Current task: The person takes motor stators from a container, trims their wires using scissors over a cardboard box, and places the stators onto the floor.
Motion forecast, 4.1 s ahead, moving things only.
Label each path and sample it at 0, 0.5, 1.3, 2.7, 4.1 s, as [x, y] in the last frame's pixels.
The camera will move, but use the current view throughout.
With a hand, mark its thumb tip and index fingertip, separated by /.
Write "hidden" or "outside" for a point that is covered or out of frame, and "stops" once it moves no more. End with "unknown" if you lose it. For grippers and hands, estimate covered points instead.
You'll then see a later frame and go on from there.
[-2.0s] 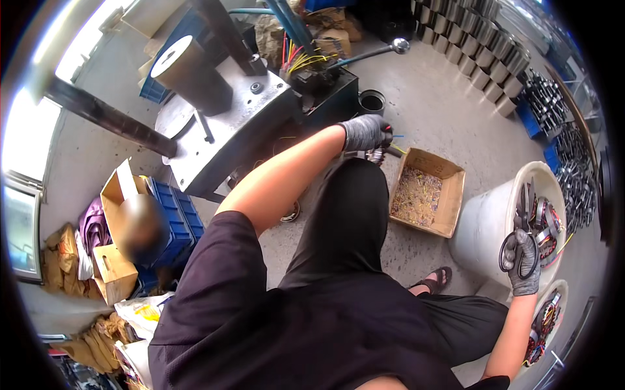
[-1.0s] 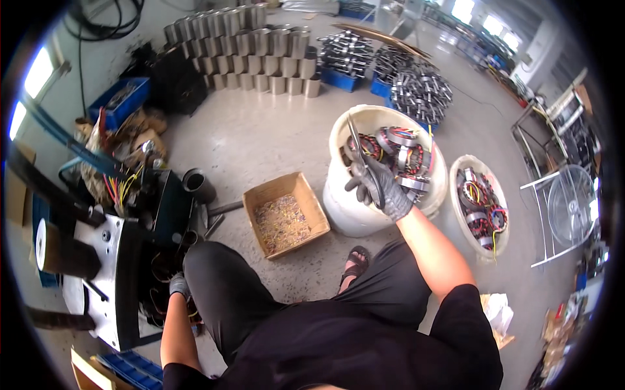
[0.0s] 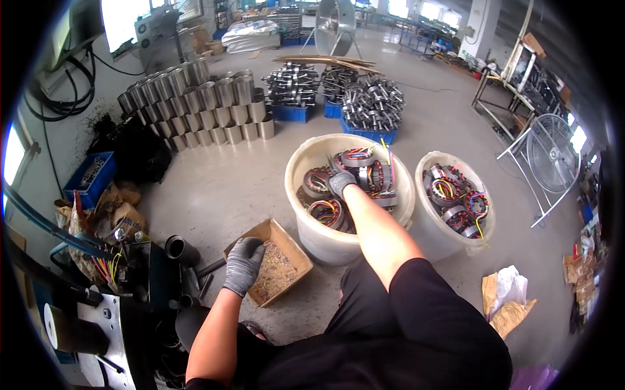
black-handled scissors: [333, 168] [342, 146] [269, 236] [306, 253] [285, 252]
motor stator with colored wires: [318, 181] [333, 175] [284, 270] [274, 268] [262, 271]
left hand: [276, 241]/[274, 238] [267, 239]/[267, 231] [277, 254]/[268, 247] [248, 242]/[259, 240] [250, 246]/[256, 249]
right hand: [351, 180]/[350, 176] [344, 164]/[352, 160] [280, 254]/[282, 231] [290, 253]/[295, 247] [281, 260]/[281, 261]

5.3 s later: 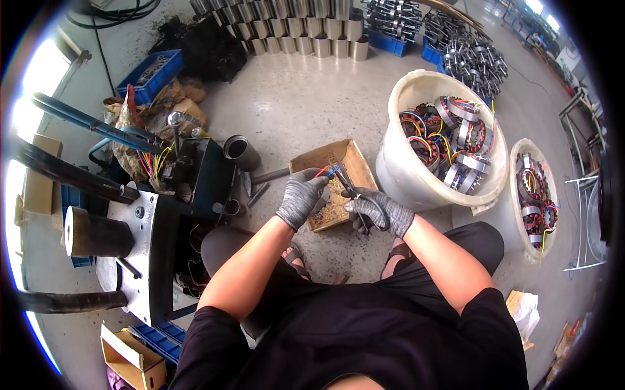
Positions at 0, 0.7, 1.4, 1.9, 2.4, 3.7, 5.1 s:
black-handled scissors: [352, 193] [356, 201] [361, 202] [375, 191] [394, 172] [452, 112] [387, 158]
motor stator with colored wires: [318, 200] [325, 205] [331, 206] [301, 196] [224, 224] hidden hidden
left hand: [327, 178]/[327, 175] [336, 183]/[336, 182] [341, 185]/[341, 186] [295, 155]/[297, 159] [223, 194]/[225, 195] [244, 225]/[243, 223] [356, 177]/[350, 169]
right hand: [349, 203]/[343, 196] [352, 213]/[346, 209] [351, 207]/[347, 207] [367, 187]/[363, 187] [386, 167]/[378, 168] [443, 114]/[443, 117] [370, 174]/[380, 155]

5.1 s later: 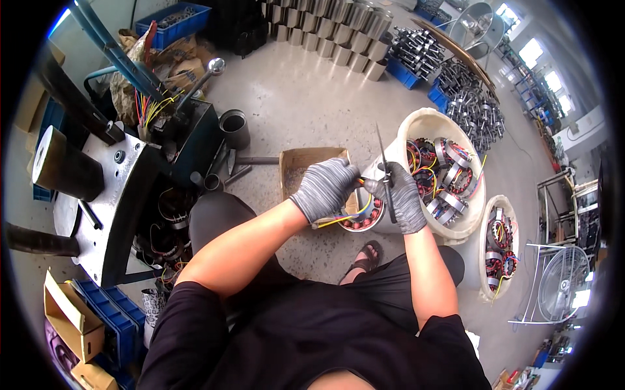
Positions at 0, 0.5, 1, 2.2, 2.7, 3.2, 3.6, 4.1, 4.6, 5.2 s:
black-handled scissors: [387, 175] [382, 183] [395, 173] [350, 196] [349, 206] [345, 201] [348, 204] [345, 204] [346, 207] [416, 180]
motor stator with colored wires: [360, 209] [320, 197] [325, 209] [309, 203] [306, 204] [309, 206] [308, 211] [306, 209] [306, 215] [222, 184]
left hand: [355, 184]/[351, 175] [342, 171]/[342, 182] [339, 179]/[342, 183] [314, 164]/[316, 167] [316, 167]/[316, 169] [324, 176]/[323, 176] [326, 182]/[323, 181] [325, 181]/[328, 178] [327, 190]/[329, 188] [222, 157]/[225, 154]
right hand: [368, 185]/[380, 171] [364, 187]/[367, 178] [376, 177]/[383, 168] [346, 191]/[338, 196] [342, 213]/[337, 208] [338, 204]/[334, 199] [339, 209]/[336, 208] [338, 204]/[333, 203] [340, 212]/[336, 210] [410, 185]/[405, 173]

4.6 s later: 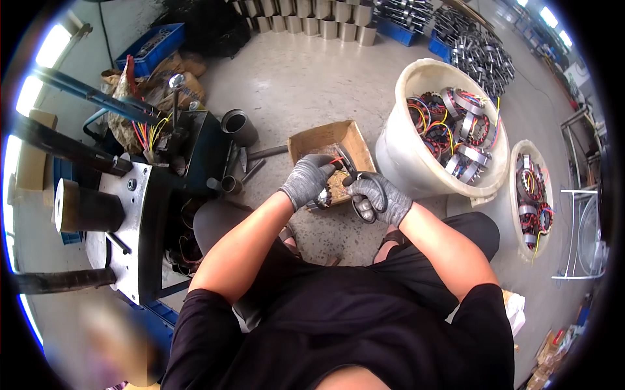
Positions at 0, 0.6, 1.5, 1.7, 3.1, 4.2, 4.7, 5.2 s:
black-handled scissors: [356, 181] [424, 138] [484, 128] [477, 118] hidden [372, 132] [373, 149] [386, 139]
motor stator with colored wires: [319, 197] [236, 183] [243, 219] [244, 219] hidden hidden hidden hidden
motor stator with colored wires: [436, 146] hidden hidden hidden [427, 148] [358, 167] [336, 175] [343, 178]
left hand: [334, 167]/[336, 164] [229, 158]/[232, 154] [244, 217]/[242, 215] [249, 239]/[255, 235] [323, 127]/[325, 128] [334, 141]/[334, 139] [331, 141]/[336, 152] [327, 147]/[334, 144]
right hand: [350, 187]/[347, 186] [417, 145]/[412, 132] [475, 101]/[462, 98] [469, 95]/[456, 97] [434, 137]/[438, 135] [367, 153]/[380, 139] [359, 154]/[361, 145] [367, 140]/[373, 134]

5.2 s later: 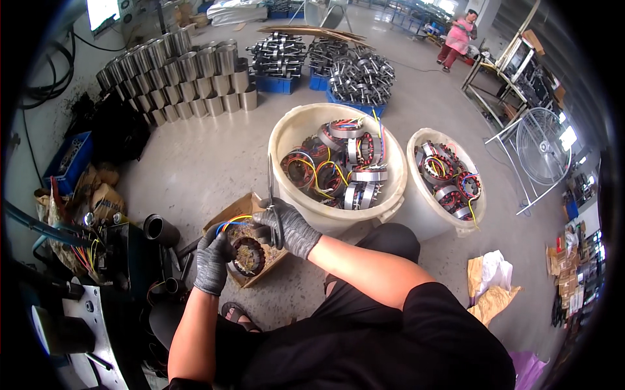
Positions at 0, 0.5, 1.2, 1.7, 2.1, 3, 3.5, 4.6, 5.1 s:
black-handled scissors: [272, 205] [267, 233] [261, 235] [262, 248] [262, 239] [256, 238] [262, 239] [262, 239] [271, 222]
motor stator with colored wires: [246, 256] [232, 257] [238, 259] [233, 261] [231, 262] [234, 264] [235, 264] [218, 268] [164, 312]
left hand: [225, 233]/[231, 227] [212, 227]/[216, 224] [220, 229]/[224, 225] [216, 226]/[221, 220] [216, 229]/[219, 222] [222, 229]/[229, 222] [221, 230]/[230, 225] [208, 235]/[214, 235] [152, 287]/[154, 284]
right hand: [255, 214]/[261, 205] [258, 238]/[256, 240] [254, 231]/[252, 239] [261, 259]/[256, 259] [258, 253]/[254, 243] [252, 244]/[249, 245] [256, 247]/[255, 246] [259, 248]/[259, 247] [267, 222]/[260, 220]

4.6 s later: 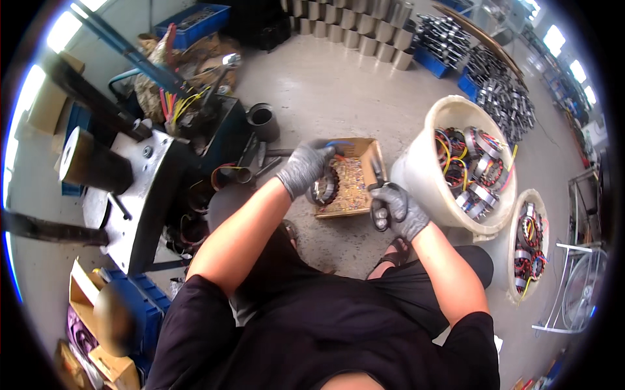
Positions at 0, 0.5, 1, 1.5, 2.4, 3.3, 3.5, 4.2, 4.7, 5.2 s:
black-handled scissors: [381, 185] [406, 177] [420, 168] [423, 167] [473, 176] [458, 165] [436, 160] [415, 197] [419, 185] [428, 172]
motor stator with colored wires: [323, 185] [228, 195] [225, 229] [238, 241] hidden hidden hidden hidden hidden hidden
motor stator with colored wires: [483, 194] hidden hidden hidden [474, 191] [413, 173] [396, 170] [398, 172] [398, 174] [409, 162]
left hand: [335, 150]/[339, 154] [233, 165]/[237, 163] [226, 217]/[227, 217] [233, 225]/[236, 225] [307, 93]/[321, 102] [392, 171]/[399, 160] [376, 164]/[375, 161] [389, 197]/[382, 145] [366, 192]/[372, 154] [374, 165]/[381, 195]
right hand: [375, 192]/[372, 190] [405, 174]/[395, 168] [416, 165]/[407, 163] [417, 168]/[409, 159] [472, 182]/[474, 172] [445, 167]/[440, 149] [422, 160]/[413, 154] [404, 174]/[380, 174] [406, 178]/[396, 172] [412, 167]/[410, 156]

